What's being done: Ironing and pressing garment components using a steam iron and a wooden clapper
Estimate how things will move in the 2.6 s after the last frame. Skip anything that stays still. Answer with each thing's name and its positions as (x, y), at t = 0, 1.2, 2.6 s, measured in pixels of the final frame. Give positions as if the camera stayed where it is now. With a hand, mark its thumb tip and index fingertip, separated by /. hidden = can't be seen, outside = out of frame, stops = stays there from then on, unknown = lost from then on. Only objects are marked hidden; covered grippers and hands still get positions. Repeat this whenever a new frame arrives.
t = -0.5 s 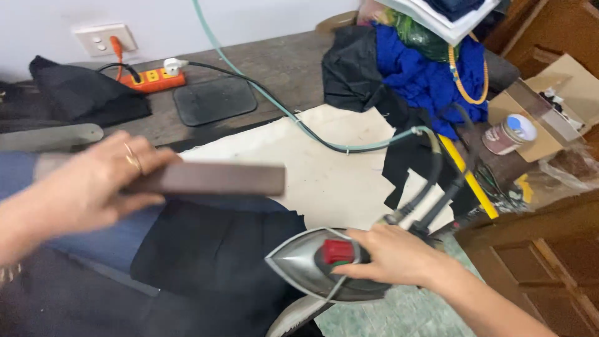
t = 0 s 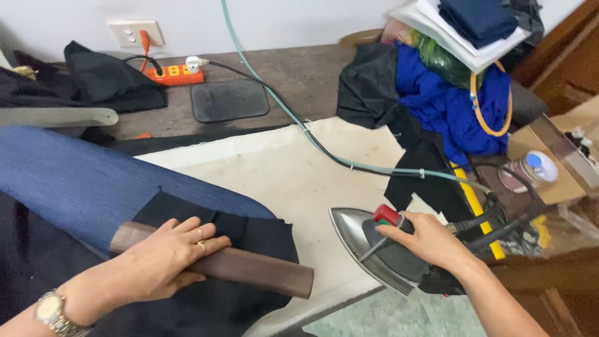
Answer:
steam iron: (388, 248) (266, 117) (228, 110)
wooden clapper: (213, 260) (141, 137) (174, 154)
dark garment piece with darts: (215, 276) (215, 276) (226, 261)
left hand: (205, 279)/(231, 243) (147, 163)/(149, 132) (136, 270)/(135, 261)
right hand: (381, 229)/(399, 238) (248, 96)/(262, 97) (152, 219)/(145, 210)

